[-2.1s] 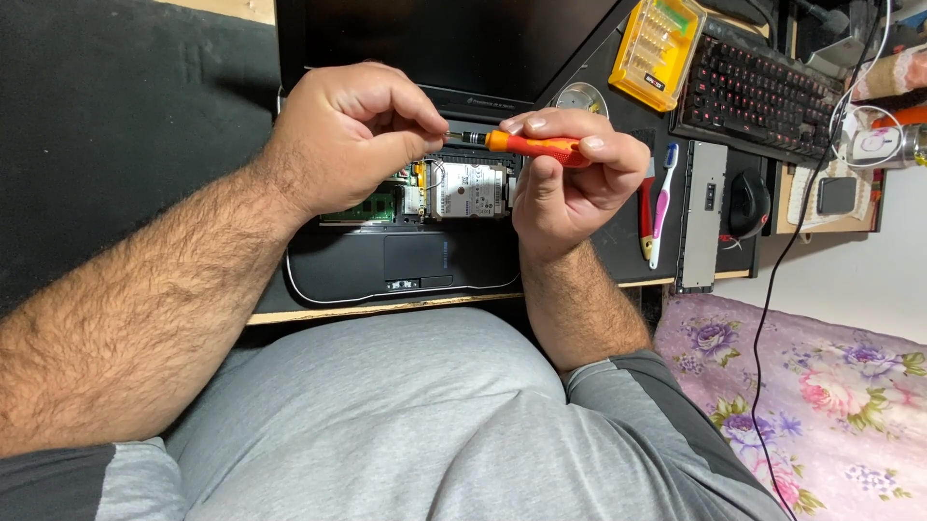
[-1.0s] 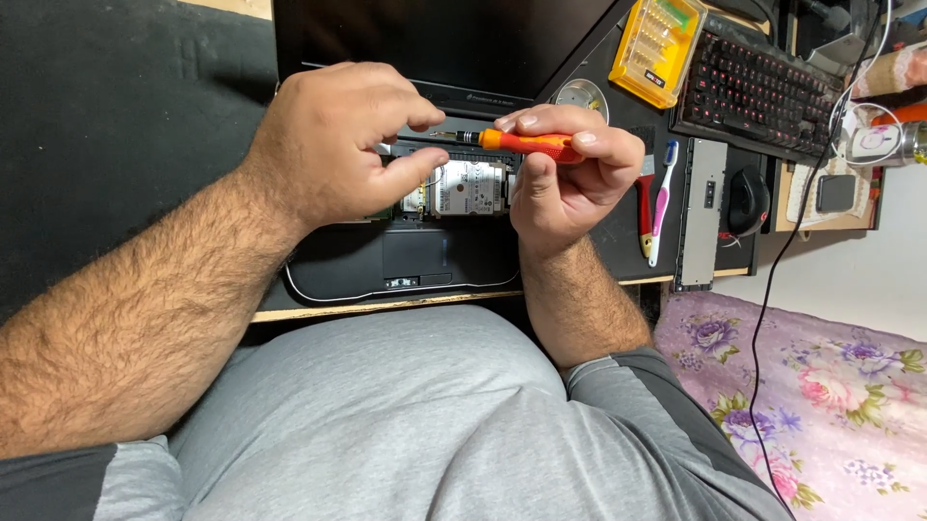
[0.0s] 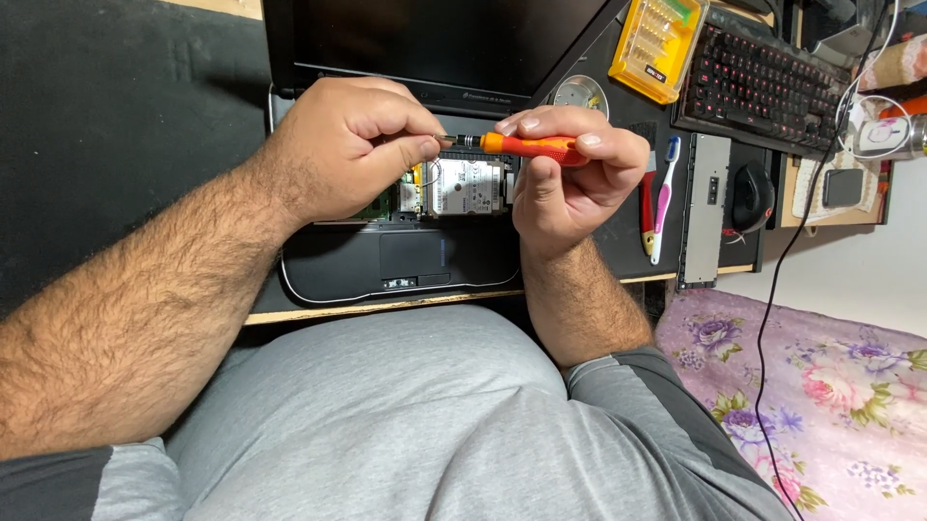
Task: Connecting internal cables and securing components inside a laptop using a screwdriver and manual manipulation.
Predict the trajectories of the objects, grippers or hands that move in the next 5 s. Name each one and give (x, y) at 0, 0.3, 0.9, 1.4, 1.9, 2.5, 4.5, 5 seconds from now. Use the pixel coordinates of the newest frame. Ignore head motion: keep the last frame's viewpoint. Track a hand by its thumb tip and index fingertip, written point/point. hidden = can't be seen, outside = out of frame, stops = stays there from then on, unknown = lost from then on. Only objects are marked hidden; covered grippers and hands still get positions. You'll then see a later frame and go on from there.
red and orange screwdriver: (516, 146) (513, 152) (508, 153) (484, 160) (446, 196) (429, 208) (425, 189) (403, 192)
left hand: (441, 141)/(442, 154) (440, 149)/(438, 159) (435, 159)/(436, 171) (403, 81)/(400, 88) (288, 21)/(326, 41) (296, 28)/(335, 45) (235, 125)/(244, 130) unknown
right hand: (547, 163)/(586, 147) (535, 168)/(578, 151) (525, 170)/(565, 127) (486, 171)/(524, 133) (442, 205)/(453, 178) (422, 209)/(425, 190) (429, 211)/(438, 178) (402, 216)/(407, 190)

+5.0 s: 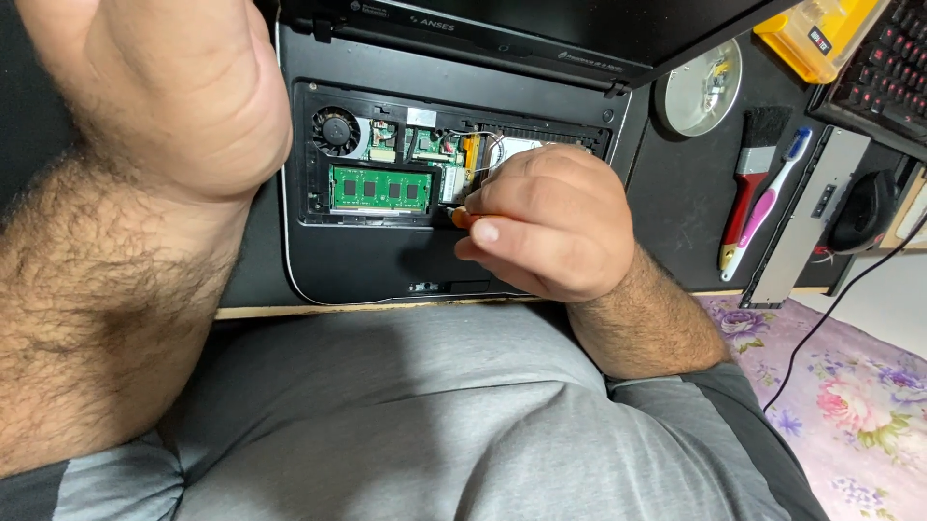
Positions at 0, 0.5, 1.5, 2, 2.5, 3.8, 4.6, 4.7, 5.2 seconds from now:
red and orange screwdriver: (466, 219) (479, 244) (480, 263) (495, 263) (509, 263) hidden hidden hidden outside
right hand: (459, 243)/(475, 226) (485, 262)/(497, 254) (460, 270)/(492, 276) (460, 258)/(488, 257) (465, 266)/(525, 274) (478, 261)/(490, 249) (433, 238)/(437, 249) (469, 255)/(473, 255) outside

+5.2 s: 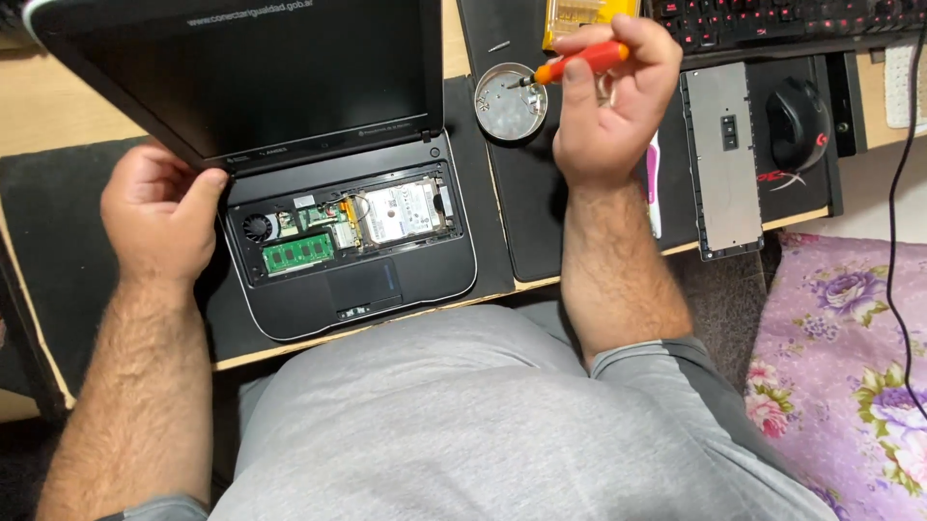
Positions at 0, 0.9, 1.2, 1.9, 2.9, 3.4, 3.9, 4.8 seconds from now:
red and orange screwdriver: (572, 65) (522, 68) (534, 68) (536, 66) (504, 103) (422, 145) stops
left hand: (215, 168)/(186, 162) (362, 195)/(361, 201) (358, 191)/(353, 197) (359, 193)/(359, 200) (367, 208)/(374, 167) (376, 212)/(376, 190) (378, 202)/(374, 202) (363, 190)/(368, 194)
right hand: (576, 61)/(612, 34) (517, 65)/(528, 39) (533, 59)/(548, 36) (546, 53)/(560, 31) (524, 87)/(540, 61) (441, 129)/(448, 102) (437, 132)/(444, 104) (438, 136)/(454, 108)

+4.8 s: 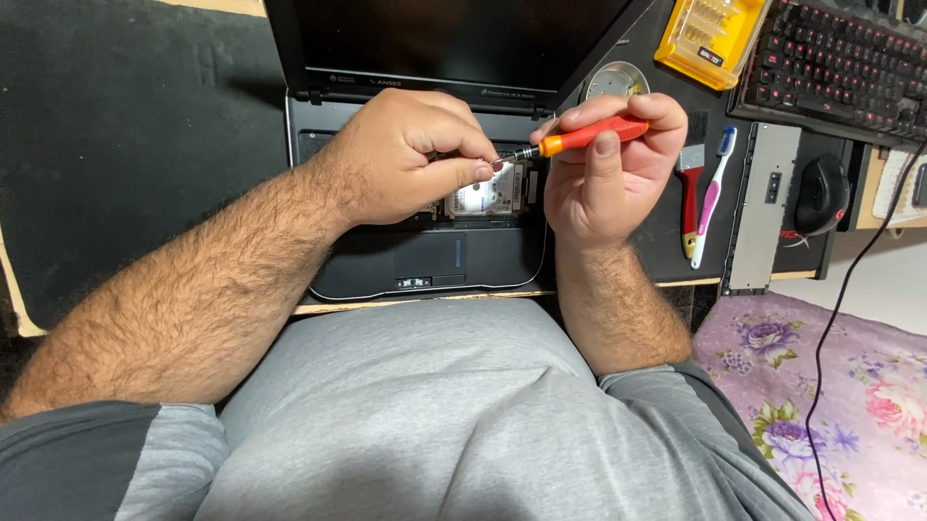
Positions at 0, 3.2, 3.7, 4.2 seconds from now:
red and orange screwdriver: (577, 139) (656, 191) (634, 174) (453, 129)
right hand: (607, 134)/(632, 110) (664, 211)/(713, 183) (646, 198)/(702, 157) (466, 151)/(486, 110)

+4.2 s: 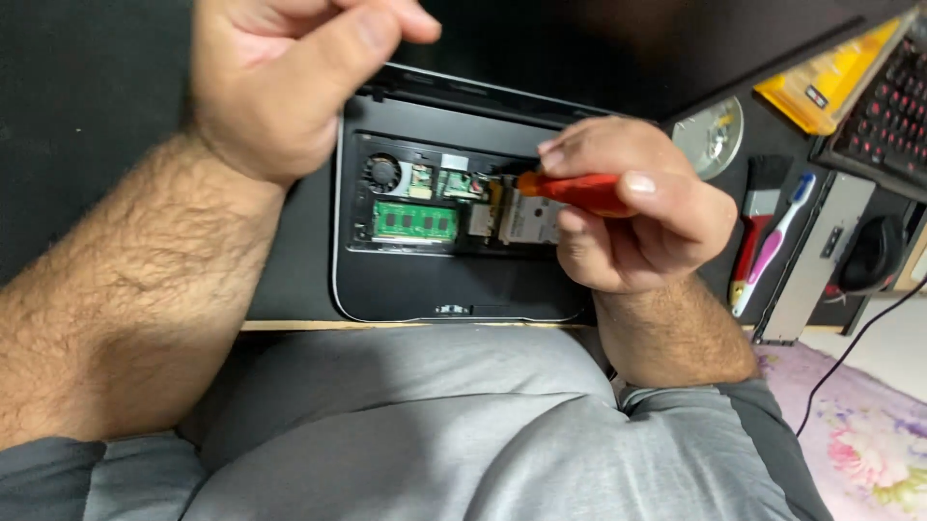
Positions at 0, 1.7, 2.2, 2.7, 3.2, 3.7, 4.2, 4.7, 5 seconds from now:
red and orange screwdriver: (569, 190) (489, 182) (499, 178) (505, 173) (509, 182) (526, 174) (522, 187) (513, 172) (516, 171)
right hand: (572, 212)/(631, 186) (484, 187)/(513, 178) (506, 202)/(523, 178) (499, 171)/(538, 176) (512, 188)/(527, 169) (488, 179)/(544, 179) (510, 198)/(536, 189) (488, 173)/(531, 172) (493, 172)/(523, 163)

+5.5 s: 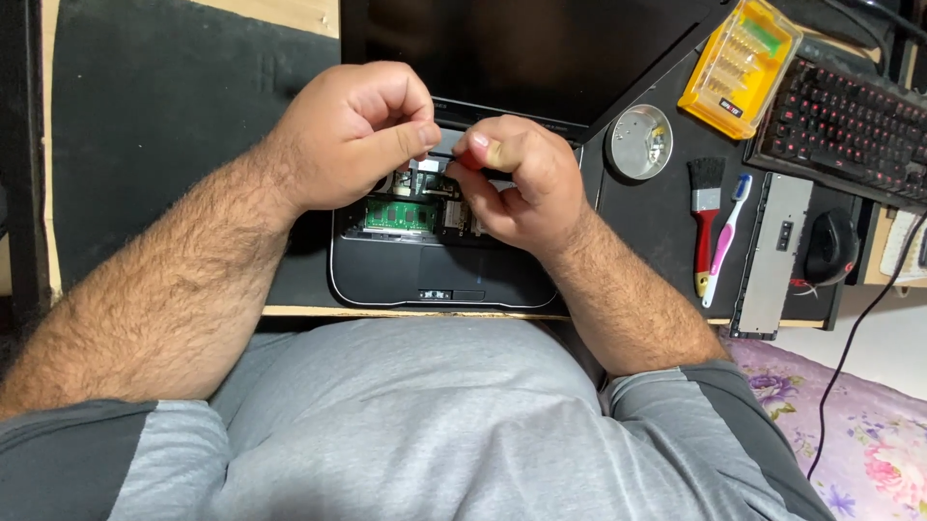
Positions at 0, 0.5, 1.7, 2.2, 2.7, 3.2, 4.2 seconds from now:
red and orange screwdriver: (468, 159) (479, 169) (530, 181) (532, 177) (510, 181) (516, 170) (512, 174)
left hand: (439, 132)/(419, 141) (448, 140)/(438, 144) (453, 136)/(446, 142) (459, 164)/(453, 168) (457, 183)/(455, 182) (439, 186)/(454, 167) (460, 194)/(447, 157)
right hand: (452, 164)/(473, 153) (468, 187)/(497, 173) (535, 215)/(585, 214) (537, 213)/(592, 190) (526, 197)/(552, 167) (549, 182)/(579, 150) (542, 188)/(572, 157)

